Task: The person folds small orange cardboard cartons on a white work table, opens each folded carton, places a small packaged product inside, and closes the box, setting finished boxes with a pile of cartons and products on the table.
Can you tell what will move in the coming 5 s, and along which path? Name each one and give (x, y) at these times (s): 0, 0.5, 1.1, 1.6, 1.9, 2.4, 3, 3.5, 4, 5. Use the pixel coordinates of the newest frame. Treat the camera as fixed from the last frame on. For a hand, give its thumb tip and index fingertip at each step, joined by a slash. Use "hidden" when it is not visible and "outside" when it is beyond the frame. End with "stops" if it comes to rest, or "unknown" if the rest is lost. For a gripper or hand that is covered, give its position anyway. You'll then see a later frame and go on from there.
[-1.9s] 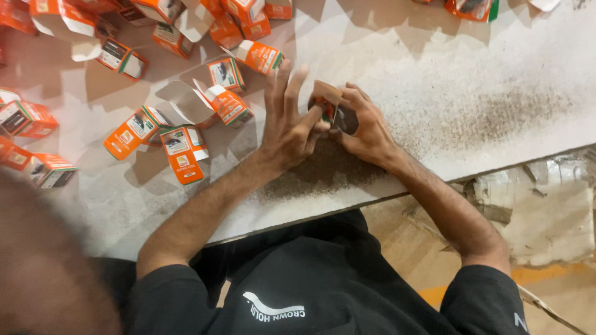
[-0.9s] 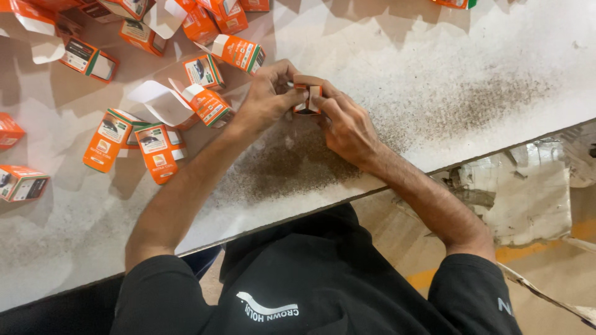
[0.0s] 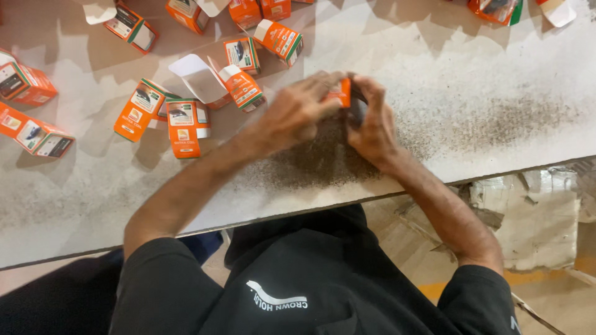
small orange carton: (339, 94) (299, 22) hidden hidden hidden hidden hidden hidden hidden hidden
small orange carton: (242, 88) (252, 87) (388, 94) (375, 75) (360, 82) (345, 90) (343, 87) (342, 93) (341, 87) (345, 92)
orange and green product packet: hidden hidden hidden (372, 9) (347, 65) (344, 90) (341, 95) (341, 95) (343, 94) hidden
left hand: (326, 105)/(333, 98) (247, 71)/(228, 32) (389, 33)/(393, 13) (377, 9)/outside (347, 78)/(349, 46) (348, 116)/(336, 89) (344, 120)/(340, 77) (339, 96)/(343, 82) (339, 81)/(334, 73) (346, 116)/(353, 85)
right hand: (337, 111)/(359, 77) (270, 100)/(257, 70) (377, 108)/(405, 70) (373, 88)/(391, 62) (345, 110)/(358, 69) (339, 113)/(344, 84) (345, 111)/(348, 77) (331, 114)/(342, 76) (341, 108)/(365, 66) (341, 103)/(360, 87)

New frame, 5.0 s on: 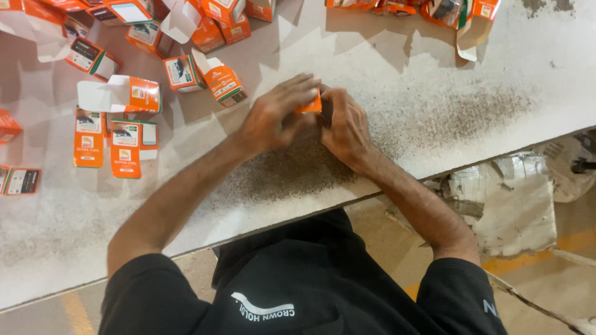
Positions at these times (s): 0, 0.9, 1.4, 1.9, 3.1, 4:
small orange carton: (223, 84) (223, 84) (338, 90) (330, 87) (318, 87) (318, 97)
orange and green product packet: hidden hidden hidden (336, 19) (320, 92) hidden
left hand: (314, 124)/(316, 95) (249, 91)/(228, 63) (331, 94)/(328, 47) (334, 27)/(329, 17) (313, 85)/(312, 72) (317, 112)/(322, 91)
right hand: (310, 113)/(325, 95) (302, 114)/(324, 72) (334, 98)/(334, 76) (324, 105)/(337, 73) (315, 109)/(335, 73) (322, 108)/(338, 80)

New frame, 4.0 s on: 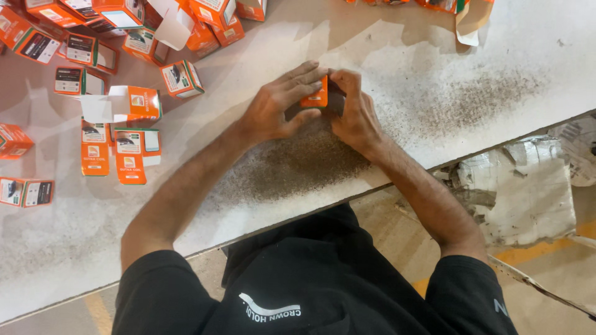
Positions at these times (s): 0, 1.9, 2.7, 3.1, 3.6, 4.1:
small orange carton: hidden (331, 76) (323, 82) (318, 77) (316, 84) (319, 85)
orange and green product packet: hidden (335, 7) (328, 88) (323, 82) hidden hidden
left hand: (316, 108)/(319, 87) (336, 5)/outside (321, 89)/(317, 76) (313, 71)/(316, 64) (316, 74)/(312, 69) (316, 101)/(318, 86)
right hand: (321, 103)/(335, 74) (324, 96)/(340, 67) (323, 104)/(323, 66) (315, 100)/(331, 66) (313, 103)/(323, 76) (324, 102)/(341, 78)

